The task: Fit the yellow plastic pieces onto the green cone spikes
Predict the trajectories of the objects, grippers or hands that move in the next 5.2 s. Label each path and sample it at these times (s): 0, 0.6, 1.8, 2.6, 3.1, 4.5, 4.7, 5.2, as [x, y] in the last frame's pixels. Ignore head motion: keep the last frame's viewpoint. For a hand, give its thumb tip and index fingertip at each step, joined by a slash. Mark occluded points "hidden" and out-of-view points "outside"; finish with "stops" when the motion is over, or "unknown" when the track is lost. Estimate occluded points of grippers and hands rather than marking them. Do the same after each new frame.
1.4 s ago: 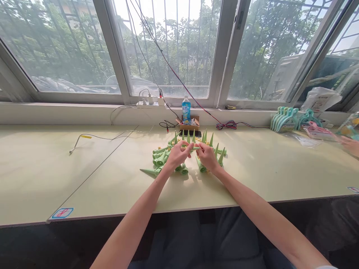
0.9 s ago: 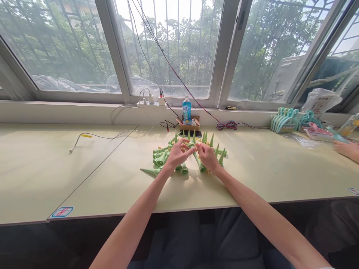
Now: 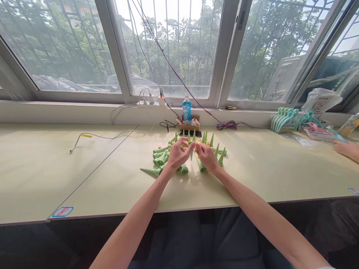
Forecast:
green cone spike: [192, 151] [190, 148] [192, 150] [193, 142] [190, 142] [194, 156] [194, 157] [193, 153]
left hand: [195, 144]/[191, 142] [191, 142]/[191, 146] [193, 146]/[192, 145] [196, 152]/[193, 138] [195, 146]/[192, 141] [195, 147]/[193, 143] [195, 149]/[193, 143] [197, 145]/[194, 141]

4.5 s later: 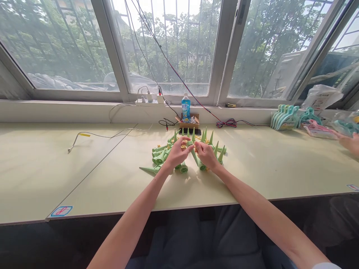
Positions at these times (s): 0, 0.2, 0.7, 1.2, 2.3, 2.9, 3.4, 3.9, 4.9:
green cone spike: [194, 154] [193, 155] [193, 151] [190, 145] [193, 140] [192, 141] [194, 144] [195, 149] [191, 151]
left hand: [195, 145]/[192, 142] [194, 147]/[192, 141] [196, 143]/[193, 140] [189, 137]/[190, 144] [195, 147]/[194, 139] [194, 143]/[192, 138] [194, 140]/[191, 143] [195, 144]/[192, 142] [193, 143]/[191, 139]

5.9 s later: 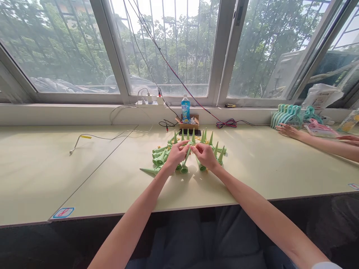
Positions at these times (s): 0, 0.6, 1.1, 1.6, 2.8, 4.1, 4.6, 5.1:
green cone spike: [187, 154] [188, 152] [188, 153] [190, 156] [188, 164] stops
left hand: [192, 145]/[192, 142] [192, 145]/[194, 142] [192, 145]/[194, 143] [193, 148]/[190, 146] [188, 152]/[189, 150] [187, 148]/[189, 146] stops
right hand: [191, 147]/[196, 154] [192, 145]/[196, 154] [192, 145]/[195, 154] [198, 143]/[201, 151] [198, 143]/[201, 150] [198, 151]/[196, 153] stops

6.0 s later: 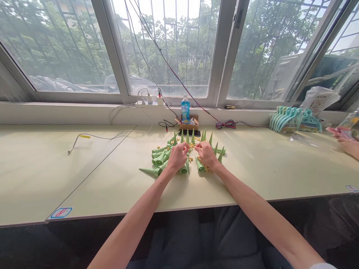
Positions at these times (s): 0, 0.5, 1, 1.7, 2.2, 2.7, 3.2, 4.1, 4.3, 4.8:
green cone spike: [187, 164] [187, 165] [187, 165] [188, 164] [187, 158] stops

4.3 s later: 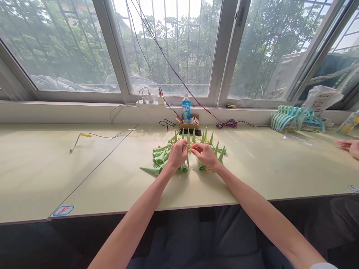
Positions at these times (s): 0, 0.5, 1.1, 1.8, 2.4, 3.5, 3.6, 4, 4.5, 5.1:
left hand: [188, 145]/[190, 145] [188, 145]/[190, 145] [189, 145]/[191, 145] [188, 145]/[190, 145] [188, 144]/[190, 144] [191, 150]/[192, 144] stops
right hand: [191, 149]/[191, 151] [192, 148]/[192, 152] [192, 144]/[195, 156] [191, 147]/[193, 154] [191, 149]/[191, 149] [192, 146]/[194, 150] [191, 148]/[194, 150] [192, 146]/[195, 152] [193, 145]/[201, 154] [192, 148]/[195, 151]

